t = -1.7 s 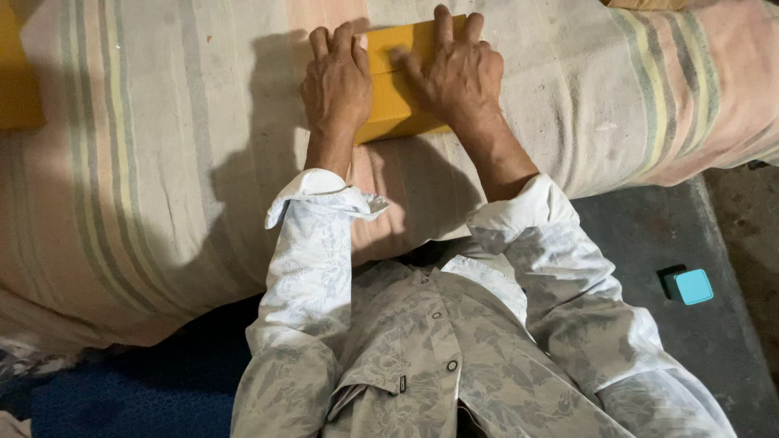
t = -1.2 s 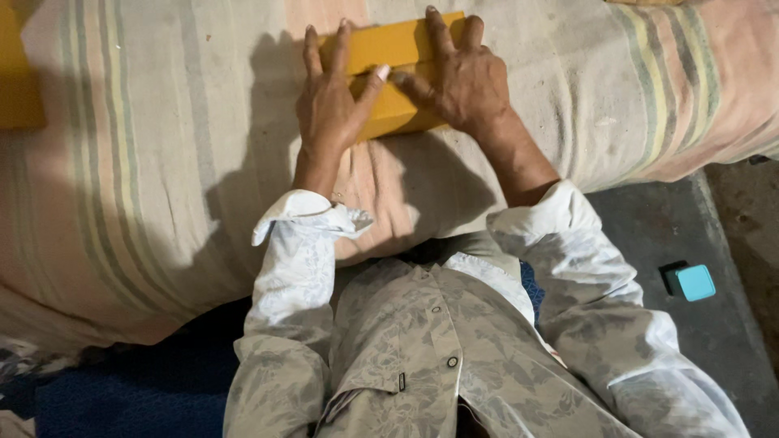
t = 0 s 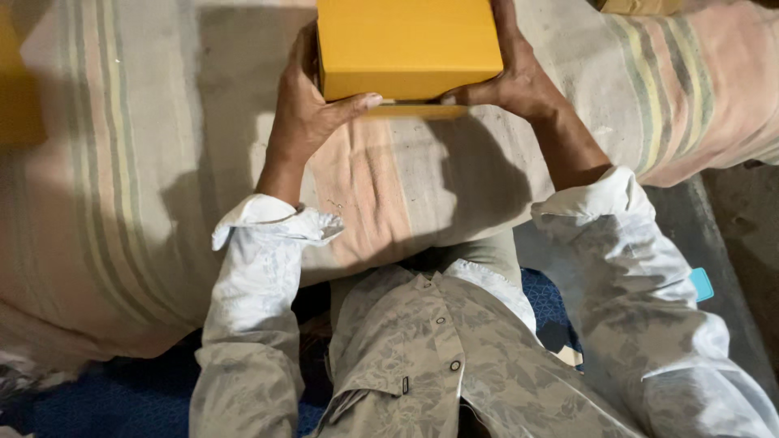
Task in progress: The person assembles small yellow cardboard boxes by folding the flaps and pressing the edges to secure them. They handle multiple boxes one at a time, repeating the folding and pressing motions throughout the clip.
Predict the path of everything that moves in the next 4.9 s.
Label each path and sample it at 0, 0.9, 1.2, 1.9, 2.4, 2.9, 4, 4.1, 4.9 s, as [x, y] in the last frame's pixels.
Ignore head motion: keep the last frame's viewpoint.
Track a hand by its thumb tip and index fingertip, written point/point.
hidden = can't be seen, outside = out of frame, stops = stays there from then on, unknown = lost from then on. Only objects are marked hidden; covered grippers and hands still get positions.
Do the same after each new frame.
small yellow cardboard box: [409, 51] [403, 100] [403, 99] [395, 109] [399, 109] stops
left hand: [376, 101]/[333, 27] [359, 116]/[355, 97] [362, 112]/[331, 77] [361, 113]/[356, 85] [328, 120]/[326, 86] [406, 96]/[396, 64] [381, 81]/[367, 79] [395, 88]/[367, 83] [375, 77]/[364, 75]
right hand: [458, 101]/outside [448, 112]/[472, 70] [452, 96]/[483, 43] [413, 97]/[436, 62] [352, 102]/[365, 62] [418, 85]/[436, 46] [430, 87]/[438, 61] [419, 83]/[436, 63] [422, 74]/[435, 60]

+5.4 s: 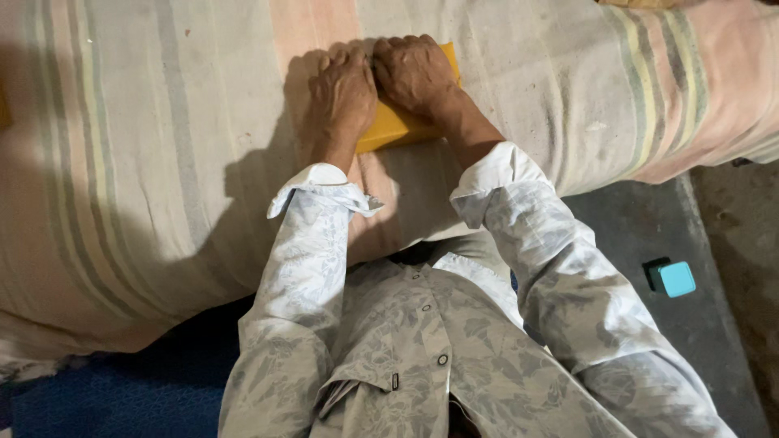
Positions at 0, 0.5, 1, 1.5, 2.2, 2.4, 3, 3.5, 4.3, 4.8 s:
left hand: [367, 65]/[359, 56] [365, 65]/[357, 53] [384, 89]/[370, 51] [378, 87]/[346, 56] [384, 64]/[360, 59] [363, 73]/[348, 71] [358, 70]/[338, 58] [371, 55]/[362, 56] [383, 156]/[378, 82] [387, 145]/[384, 74]
right hand: [377, 66]/[385, 59] [384, 60]/[399, 57] [401, 85]/[416, 42] [411, 86]/[428, 43] [397, 65]/[422, 38] [425, 59]/[447, 37] [422, 59]/[441, 29] [385, 57]/[403, 56] [410, 153]/[397, 61] [389, 143]/[391, 61]

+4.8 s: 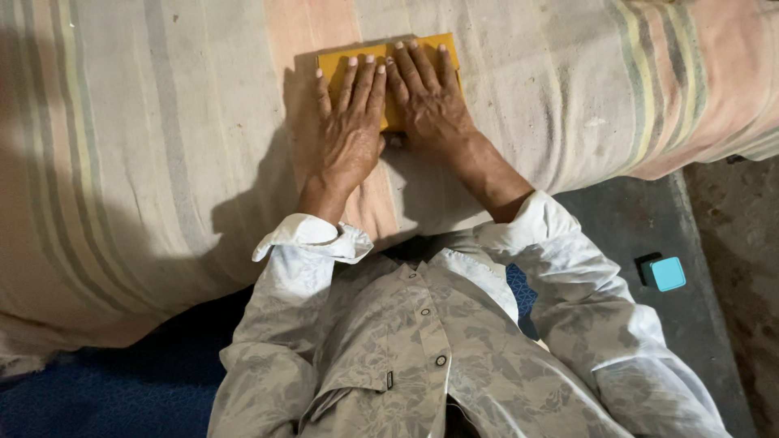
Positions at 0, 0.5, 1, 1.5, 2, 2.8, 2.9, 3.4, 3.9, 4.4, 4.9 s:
left hand: [383, 138]/[380, 65] [375, 141]/[346, 75] [363, 134]/[343, 78] [387, 66]/[361, 34] [368, 69]/[355, 59] [364, 49]/[355, 51] [378, 46]/[377, 39] [367, 49]/[352, 50] [379, 84]/[372, 46] [383, 150]/[376, 75] [376, 108]/[349, 69]
right hand: [384, 136]/[387, 52] [399, 132]/[423, 53] [411, 133]/[425, 59] [419, 82]/[436, 46] [411, 40]/[428, 16] [427, 42]/[435, 35] [400, 48]/[407, 40] [387, 43]/[410, 44] [396, 138]/[407, 40] [406, 143]/[408, 42] [378, 63]/[412, 35]

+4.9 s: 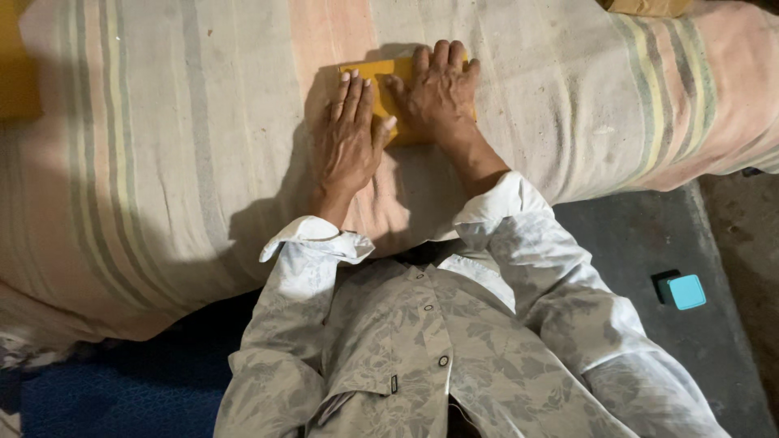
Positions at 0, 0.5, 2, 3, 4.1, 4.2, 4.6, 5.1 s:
left hand: [390, 118]/[366, 81] [395, 74]/[375, 67] [400, 76]/[377, 64] [391, 80]/[372, 68] [380, 85]/[370, 70] [389, 83]/[370, 71] [392, 78]/[369, 74] [382, 74]/[369, 72]
right hand: [393, 76]/[426, 50] [428, 69]/[444, 52] [418, 72]/[447, 52] [427, 72]/[447, 51] [428, 77]/[448, 51] [420, 81]/[447, 52] [424, 74]/[449, 65] [433, 70]/[451, 52]

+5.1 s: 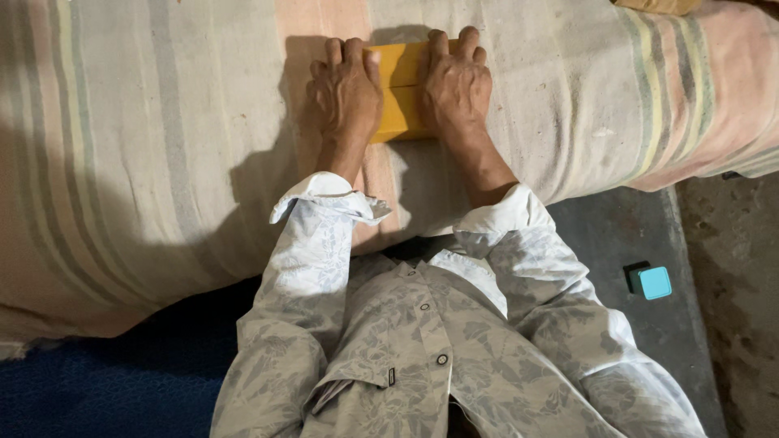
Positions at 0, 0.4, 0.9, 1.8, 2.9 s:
small yellow cardboard box: [400, 91] [401, 90] [399, 90] [402, 92] [416, 97]
left hand: [372, 56]/[358, 52] [374, 58]/[359, 42] [369, 70]/[356, 35] [379, 60]/[357, 53] [370, 91]/[342, 57]
right hand: [427, 54]/[446, 36] [434, 60]/[446, 30] [434, 66]/[442, 26] [416, 60]/[444, 44] [468, 58]/[475, 38]

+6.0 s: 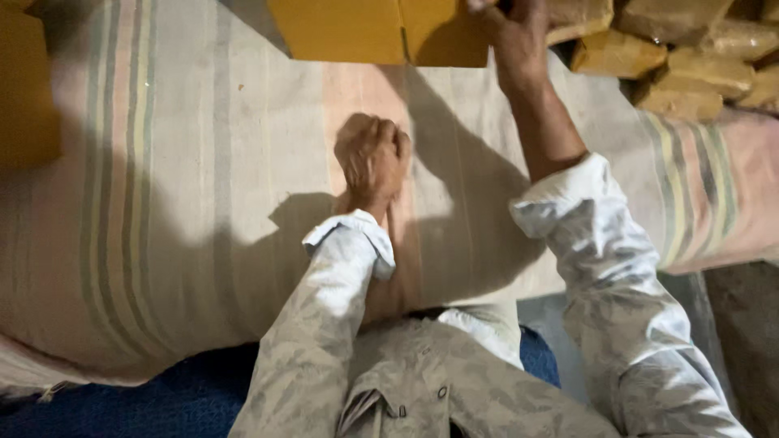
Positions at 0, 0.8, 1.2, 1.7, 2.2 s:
small yellow cardboard box: [383, 29] [416, 115] [406, 122] [423, 110] [420, 124]
left hand: [391, 128]/[382, 135] [333, 125]/[339, 100] [344, 140]/[333, 104] [369, 129]/[363, 103] [385, 117]/[339, 53]
right hand: [486, 6]/outside [517, 95]/[501, 52] [473, 111]/[505, 67] [488, 75]/[487, 47] [476, 107]/[493, 65]

